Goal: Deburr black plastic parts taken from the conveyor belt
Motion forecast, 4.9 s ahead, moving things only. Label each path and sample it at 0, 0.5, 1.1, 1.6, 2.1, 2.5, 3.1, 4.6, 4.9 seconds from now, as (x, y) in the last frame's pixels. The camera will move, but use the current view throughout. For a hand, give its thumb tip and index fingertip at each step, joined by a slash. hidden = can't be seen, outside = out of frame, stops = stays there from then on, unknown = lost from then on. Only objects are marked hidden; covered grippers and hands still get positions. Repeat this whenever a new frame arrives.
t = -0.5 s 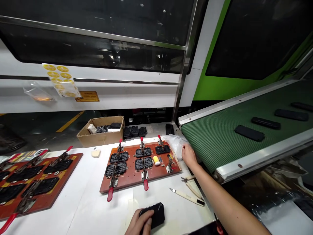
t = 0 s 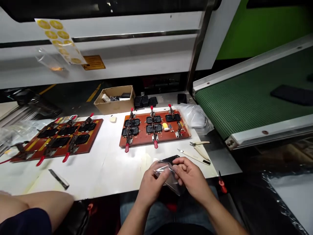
black plastic part: (167, 163) (169, 167) (166, 168) (170, 172) (172, 175) (169, 171) (168, 170) (171, 175) (171, 177)
small clear plastic bag: (170, 178) (178, 183) (175, 179) (171, 185) (173, 185) (172, 182) (176, 180) (174, 169) (173, 169)
left hand: (168, 168)/(171, 168) (167, 173)/(167, 172) (173, 180)/(171, 172) (170, 180)/(173, 183) (171, 184)/(174, 184) (174, 184)/(171, 178) (176, 189)/(171, 177) (168, 177)/(161, 171) (170, 181)/(163, 177)
right hand: (174, 165)/(172, 166) (185, 165)/(183, 171) (178, 173)/(176, 173) (175, 185)/(173, 185) (175, 183)/(178, 188) (178, 180)/(175, 181) (178, 179)/(178, 180) (185, 171)/(179, 164) (185, 172)/(182, 168)

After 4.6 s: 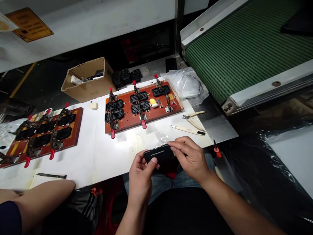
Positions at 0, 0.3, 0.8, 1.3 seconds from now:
black plastic part: (159, 154) (159, 157) (157, 156) (163, 166)
small clear plastic bag: (162, 148) (161, 149) (162, 152) (164, 163)
left hand: (157, 157)/(150, 152) (158, 160)/(152, 157) (158, 161)/(150, 158) (164, 170)/(166, 155)
right hand: (174, 148)/(166, 143) (174, 150)/(169, 146) (165, 162)/(160, 158) (170, 158)/(166, 151)

